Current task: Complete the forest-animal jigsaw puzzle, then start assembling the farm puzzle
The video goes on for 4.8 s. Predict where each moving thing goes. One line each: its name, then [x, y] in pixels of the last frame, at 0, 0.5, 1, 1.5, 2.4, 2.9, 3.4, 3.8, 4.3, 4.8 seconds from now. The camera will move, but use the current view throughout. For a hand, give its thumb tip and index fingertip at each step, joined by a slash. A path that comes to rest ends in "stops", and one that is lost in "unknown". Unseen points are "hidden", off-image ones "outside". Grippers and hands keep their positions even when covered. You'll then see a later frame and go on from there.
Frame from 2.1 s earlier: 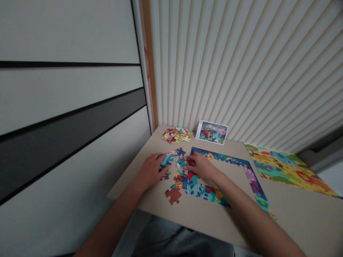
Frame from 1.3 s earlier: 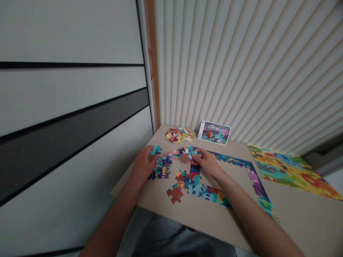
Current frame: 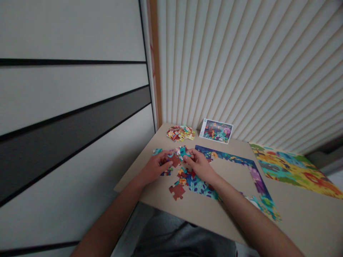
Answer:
brown puzzle piece with a teal tip: [177, 191] [177, 191] [177, 191] [177, 191] [207, 167] stops
reddish-brown puzzle piece: [175, 160] [166, 151] [165, 151] [166, 151] [169, 155] [172, 165] [170, 166] [169, 167] [171, 168] [172, 169]
blue and orange puzzle piece: [183, 172] [183, 172] [186, 166] [181, 164] stops
left hand: [172, 162]/[174, 154] [164, 153]/[162, 152] [163, 152]/[161, 152] [163, 153]/[162, 153] [167, 156]/[165, 156] [171, 159]/[169, 161] [188, 168]/[192, 165] [200, 171]/[207, 168] [175, 171]/[179, 168] [171, 176]/[170, 164]
right hand: [184, 157]/[185, 158] [186, 173]/[187, 165] [189, 168]/[191, 166] [182, 180]/[182, 179] [208, 175]/[203, 164] [211, 173]/[204, 169] [211, 172]/[205, 168] [214, 173]/[205, 166] [224, 173]/[215, 170] [219, 177]/[210, 175]

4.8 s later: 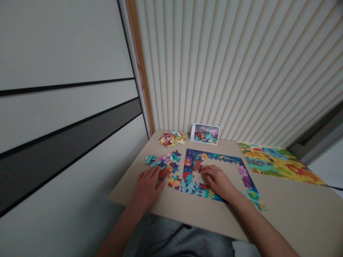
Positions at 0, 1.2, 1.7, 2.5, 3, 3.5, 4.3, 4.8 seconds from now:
reddish-brown puzzle piece: [165, 173] [177, 183] [159, 174] stops
blue and orange puzzle piece: [174, 168] [174, 168] [174, 167] [205, 165] [207, 168] stops
left hand: [163, 180]/[162, 169] [172, 186]/[173, 185] [160, 177]/[157, 172] [197, 168]/[201, 167] [196, 168]/[200, 167] [199, 173]/[205, 173] stops
right hand: [208, 176]/[200, 175] [185, 179]/[182, 183] [177, 170]/[178, 166] [210, 161]/[209, 162] [212, 164]/[212, 167] [210, 166]/[209, 167] stops

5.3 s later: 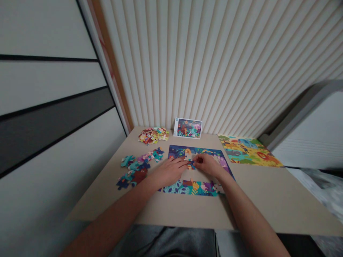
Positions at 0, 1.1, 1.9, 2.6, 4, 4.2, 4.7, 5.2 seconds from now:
reddish-brown puzzle piece: [139, 176] [141, 176] [153, 175] [182, 169] [180, 172] stops
left hand: [183, 172]/[189, 168] [140, 183]/[137, 170] [152, 184]/[151, 171] [169, 184]/[173, 176] [173, 189]/[180, 180] [172, 189]/[178, 179] [143, 180]/[141, 168] [159, 190]/[158, 175]
right hand: [195, 164]/[195, 164] [194, 156]/[193, 160] [187, 160]/[186, 166] [185, 167]/[184, 168] [185, 174]/[184, 177] [185, 176]/[181, 176] [190, 161]/[186, 164] [191, 161]/[188, 164]

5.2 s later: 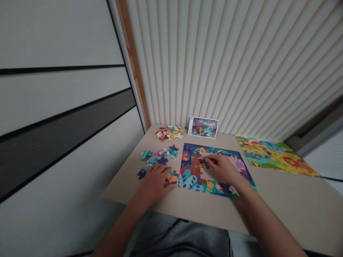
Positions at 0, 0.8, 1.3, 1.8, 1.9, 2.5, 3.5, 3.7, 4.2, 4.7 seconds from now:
orange and brown puzzle piece: [171, 178] [188, 176] [207, 172] stops
left hand: [174, 184]/[173, 171] [185, 183]/[191, 168] [201, 189]/[206, 180] [202, 191]/[208, 179] [202, 191]/[208, 179] [202, 191]/[207, 178] [156, 174]/[153, 164] [162, 173]/[160, 160] [172, 160]/[172, 156] [176, 151]/[173, 148]
right hand: [206, 160]/[202, 163] [193, 172]/[189, 167] [210, 172]/[211, 171] [210, 173]/[208, 171] [210, 173]/[207, 172] [208, 175]/[204, 170] [216, 169]/[213, 168] [216, 170]/[212, 169] stops

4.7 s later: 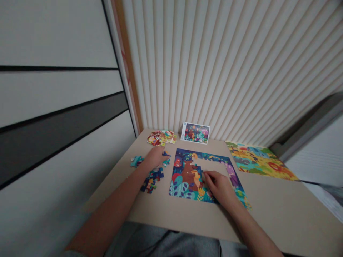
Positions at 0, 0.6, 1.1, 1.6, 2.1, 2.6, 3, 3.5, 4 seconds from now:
dark blue puzzle piece: [166, 154] [185, 155] [200, 156] [199, 160] [196, 161] [201, 162] [197, 162] stops
left hand: [168, 157]/[165, 154] [182, 154]/[177, 152] [186, 163]/[188, 160] [187, 171]/[191, 169] [193, 174]/[195, 166] stops
right hand: [206, 175]/[202, 175] [199, 168]/[195, 166] [202, 156]/[201, 152] [201, 160]/[198, 156] [199, 160]/[197, 158] [205, 158]/[205, 153] [199, 161]/[200, 157] [198, 161]/[199, 161] [197, 161]/[197, 163]

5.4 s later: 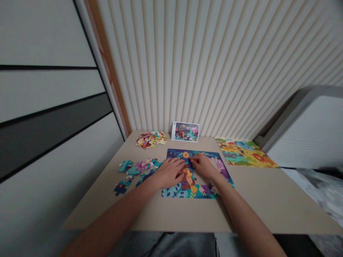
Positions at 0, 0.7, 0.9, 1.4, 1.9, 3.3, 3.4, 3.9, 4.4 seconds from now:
blue puzzle piece with a yellow patch: hidden [149, 177] [149, 177] [149, 177] [153, 173] [185, 163] [186, 163] [224, 146] [222, 150]
left hand: [185, 174]/[188, 165] [189, 199]/[188, 199] [179, 212]/[183, 207] [149, 182]/[146, 172] [148, 175]/[153, 166] [182, 164]/[184, 157] [182, 165]/[184, 158] [184, 167]/[186, 162] [191, 183]/[192, 184]
right hand: [193, 161]/[189, 161] [203, 162]/[197, 160] [203, 162]/[197, 160] [202, 162]/[196, 160] [201, 160]/[195, 158] [192, 164]/[193, 164] [191, 164]/[191, 161] [227, 146]/[229, 144] [222, 147]/[225, 143]

